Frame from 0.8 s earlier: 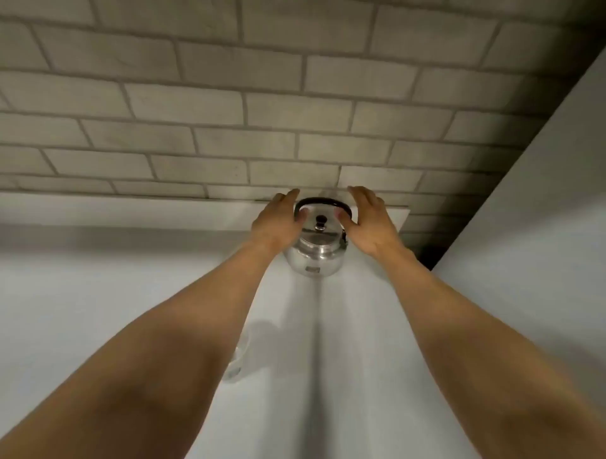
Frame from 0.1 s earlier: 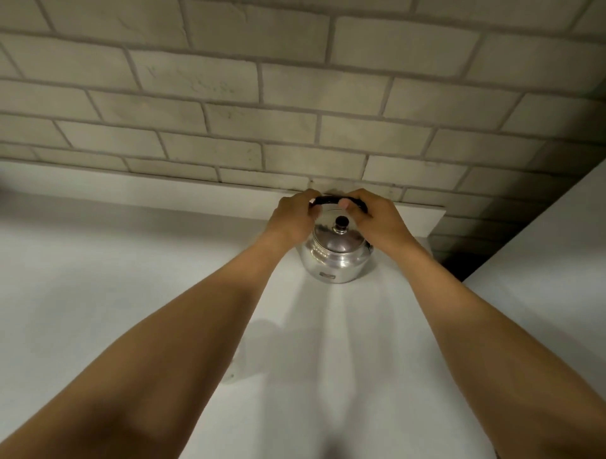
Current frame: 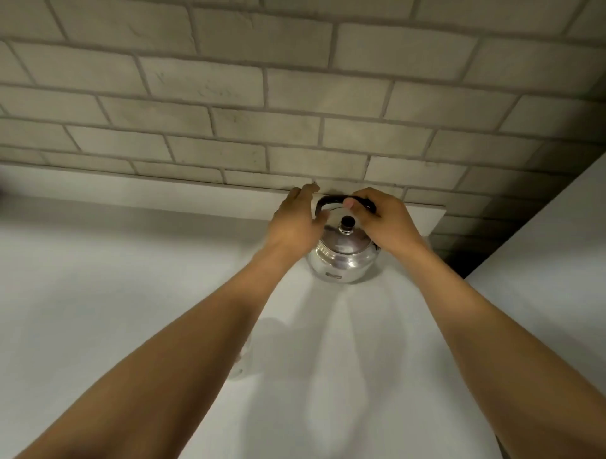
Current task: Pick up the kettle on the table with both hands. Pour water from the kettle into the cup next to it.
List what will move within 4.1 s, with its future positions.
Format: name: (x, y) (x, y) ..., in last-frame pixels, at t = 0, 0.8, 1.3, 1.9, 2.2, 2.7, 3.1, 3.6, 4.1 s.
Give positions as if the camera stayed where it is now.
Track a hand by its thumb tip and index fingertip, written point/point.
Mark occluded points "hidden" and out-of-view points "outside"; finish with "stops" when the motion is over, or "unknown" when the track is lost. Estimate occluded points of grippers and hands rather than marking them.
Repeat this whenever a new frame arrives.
silver kettle with black handle: (343, 245) (340, 374) (317, 378) (314, 374) (322, 374) (327, 370) (326, 365) (325, 360) (322, 354)
left hand: (328, 210)/(320, 191) (345, 387)/(330, 325) (324, 386)/(301, 325) (323, 378)/(298, 320) (327, 374)/(303, 316) (331, 366)/(304, 308) (328, 360)/(301, 306) (324, 357)/(299, 304) (317, 353)/(292, 301)
right hand: (348, 199)/(347, 204) (319, 297)/(333, 305) (242, 313)/(271, 298) (201, 321)/(244, 289) (206, 321)/(245, 295) (197, 312)/(238, 289) (190, 314)/(229, 290) (189, 303)/(224, 281) (193, 302)/(226, 282)

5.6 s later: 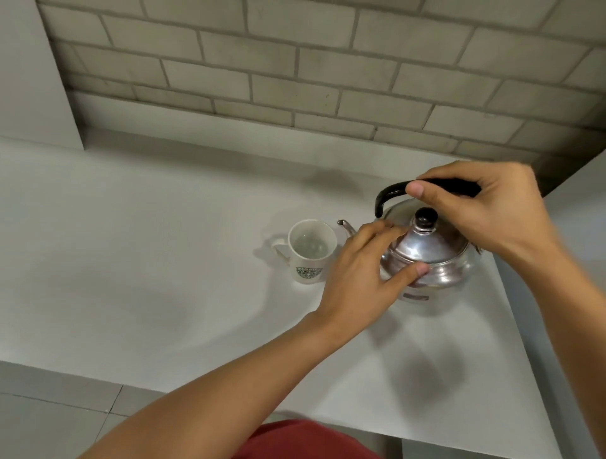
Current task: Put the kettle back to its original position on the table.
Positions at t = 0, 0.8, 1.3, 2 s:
silver kettle with black handle: (423, 246) (435, 222) (398, 182) (384, 176)
left hand: (424, 263)/(406, 231) (408, 183)/(412, 176) (373, 151)/(374, 151) (362, 152)/(364, 150)
right hand: (414, 180)/(413, 177) (459, 168)/(456, 163) (438, 151)/(436, 139) (418, 154)/(414, 139)

